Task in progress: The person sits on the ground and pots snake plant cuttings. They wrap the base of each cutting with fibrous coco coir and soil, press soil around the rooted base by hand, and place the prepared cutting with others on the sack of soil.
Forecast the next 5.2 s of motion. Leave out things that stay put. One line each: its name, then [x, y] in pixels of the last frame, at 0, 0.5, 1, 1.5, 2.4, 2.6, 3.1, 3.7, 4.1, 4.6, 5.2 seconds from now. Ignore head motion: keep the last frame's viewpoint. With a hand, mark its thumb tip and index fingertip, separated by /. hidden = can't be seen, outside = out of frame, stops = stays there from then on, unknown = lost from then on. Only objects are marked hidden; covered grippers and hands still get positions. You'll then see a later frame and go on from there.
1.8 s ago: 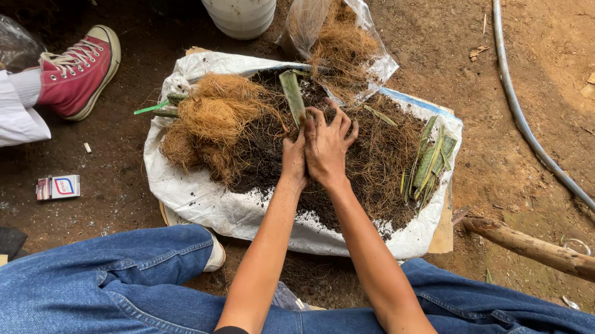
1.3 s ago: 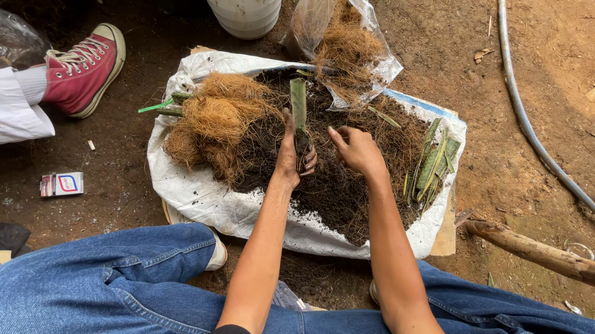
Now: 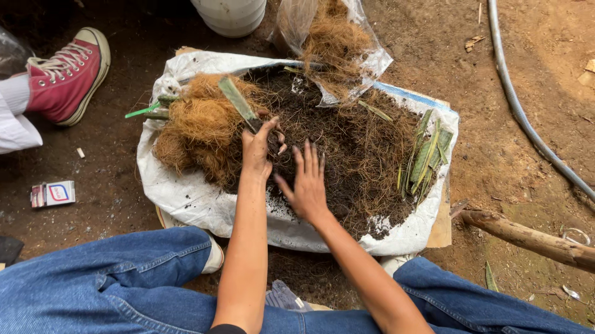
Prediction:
snake plant cutting with soil ball: [249, 116] [230, 116] [230, 118] [224, 120] [226, 122] [224, 120] [225, 119] [227, 120] [232, 121] [226, 122] [236, 122]
left hand: [275, 118]/[270, 114] [255, 125]/[254, 121] [255, 125]/[252, 121] [247, 126]/[247, 122] [249, 129]/[247, 126] [249, 126]/[246, 120] [251, 126]/[248, 116] [253, 126]/[250, 118] [256, 126]/[253, 118] [253, 129]/[250, 121] [261, 129]/[260, 123]
right hand: [277, 175]/[299, 146] [261, 153]/[277, 111] [281, 151]/[277, 122] [267, 128]/[277, 104] [293, 105]/[291, 93] [289, 130]/[305, 120] [308, 134]/[292, 113] [352, 115]/[354, 113] [387, 130]/[404, 107] [278, 163]/[283, 131] [307, 147]/[295, 128]

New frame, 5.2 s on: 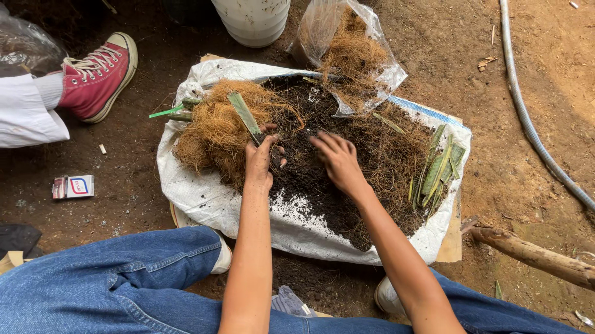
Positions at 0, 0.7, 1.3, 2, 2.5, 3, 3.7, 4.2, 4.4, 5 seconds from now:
snake plant cutting with soil ball: [252, 127] [246, 128] [250, 130] [275, 129] [283, 128] [301, 122] [333, 120] [281, 123] [269, 118] [260, 124]
left hand: [276, 135]/[275, 129] [269, 137]/[268, 131] [274, 138]/[272, 132] [291, 131]/[297, 130] [284, 131]/[305, 124] [300, 131]/[314, 127] [314, 133]/[321, 119] [296, 128]/[299, 141] [281, 122]/[291, 123] [269, 127]/[276, 120]
right hand: [319, 155]/[309, 136] [362, 119]/[379, 106] [286, 164]/[291, 135] [321, 134]/[316, 132] [288, 153]/[297, 125] [307, 136]/[309, 129] [325, 128]/[323, 145] [352, 115]/[339, 112] [324, 153]/[332, 138] [283, 156]/[295, 118]

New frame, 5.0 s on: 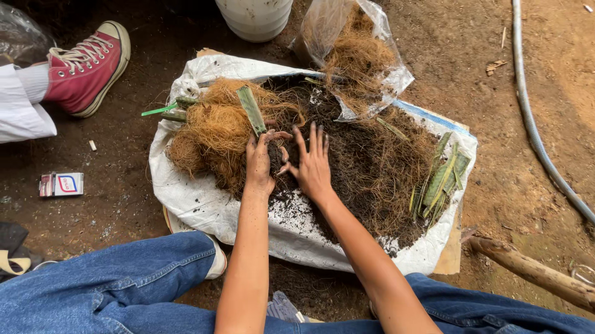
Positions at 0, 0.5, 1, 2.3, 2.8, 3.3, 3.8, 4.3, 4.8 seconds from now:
snake plant cutting with soil ball: [258, 126] [264, 128] [276, 129] [306, 131] [339, 131] [335, 129] [326, 123] [332, 126] [332, 122]
left hand: [267, 131]/[275, 123] [272, 130]/[280, 126] [275, 127]/[295, 131] [316, 138]/[325, 137] [302, 136]/[302, 133] [320, 138]/[329, 149] [314, 133]/[325, 144] [287, 141]/[303, 129] [289, 134]/[322, 137]
right hand: [281, 160]/[295, 121] [301, 167]/[293, 143] [324, 124]/[316, 123] [319, 134]/[316, 119] [322, 132]/[320, 151] [346, 119]/[326, 144] [319, 131]/[306, 144] [317, 133]/[318, 140] [336, 134]/[308, 146]

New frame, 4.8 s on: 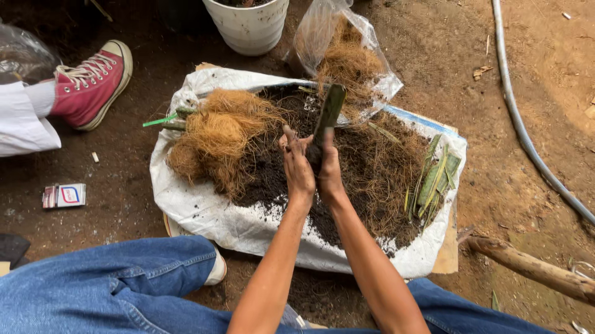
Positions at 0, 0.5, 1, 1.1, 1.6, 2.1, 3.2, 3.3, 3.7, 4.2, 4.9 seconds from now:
snake plant cutting with soil ball: [325, 125] [320, 118] [312, 128] [313, 129] [338, 123] [354, 127] [339, 125] [355, 125] [339, 119] [266, 124] [284, 133]
left hand: [285, 138]/[317, 141] [283, 129]/[315, 133] [282, 128]/[306, 130] [285, 132]/[300, 129] [305, 133]/[297, 118] [333, 137]/[316, 117] [322, 140]/[294, 114] [331, 138]/[298, 117] [321, 134]/[313, 123] [279, 127]/[282, 132] [266, 137]/[286, 133]
right hand: [329, 136]/[303, 150] [318, 136]/[300, 152] [314, 143]/[299, 145] [316, 144]/[302, 145] [317, 128]/[316, 147] [338, 131]/[332, 145] [323, 126]/[324, 148] [341, 129]/[336, 147] [340, 126]/[335, 118] [311, 162]/[331, 144] [300, 164]/[291, 126]

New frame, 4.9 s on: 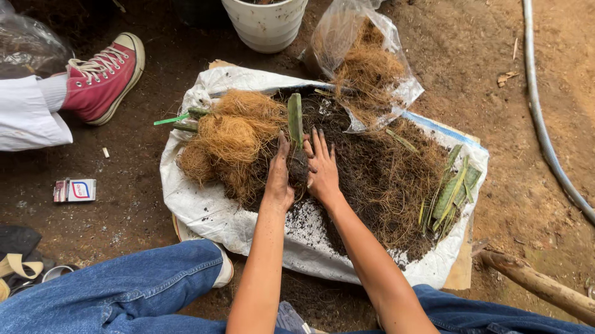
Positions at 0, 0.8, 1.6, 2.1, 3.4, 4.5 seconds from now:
snake plant cutting with soil ball: [297, 137] [293, 136] [323, 146] [315, 144] [360, 136] [367, 134]
left hand: [278, 141]/[299, 137] [290, 137]/[303, 135] [308, 144]/[329, 136] [328, 147]/[331, 154] [251, 125]/[257, 110] [299, 140]/[300, 133]
right hand: [311, 169]/[304, 130] [327, 146]/[324, 155] [373, 142]/[344, 160] [351, 134]/[330, 137] [350, 134]/[348, 144] [355, 140]/[352, 144]

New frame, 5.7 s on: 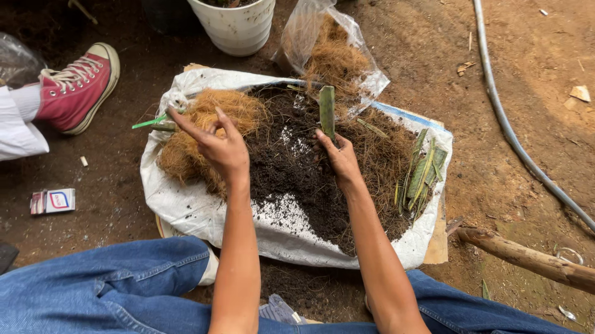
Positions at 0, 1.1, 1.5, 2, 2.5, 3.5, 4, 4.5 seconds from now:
snake plant cutting with soil ball: [328, 128] [295, 125] [332, 120] [318, 116] [304, 126] [295, 126] [320, 123] [312, 134]
left hand: [212, 112]/[173, 111] [309, 131]/[311, 143] [312, 133]/[326, 121] [335, 140]/[331, 132] [311, 136]/[313, 133] [305, 132]/[302, 130] [323, 150]/[321, 139] [320, 150]/[308, 140]
right hand: [318, 134]/[317, 139] [345, 127]/[312, 111] [366, 116]/[314, 111] [361, 120]/[339, 120] [395, 112]/[373, 121] [388, 107]/[375, 110] [318, 134]/[316, 130] [375, 103]/[403, 88]

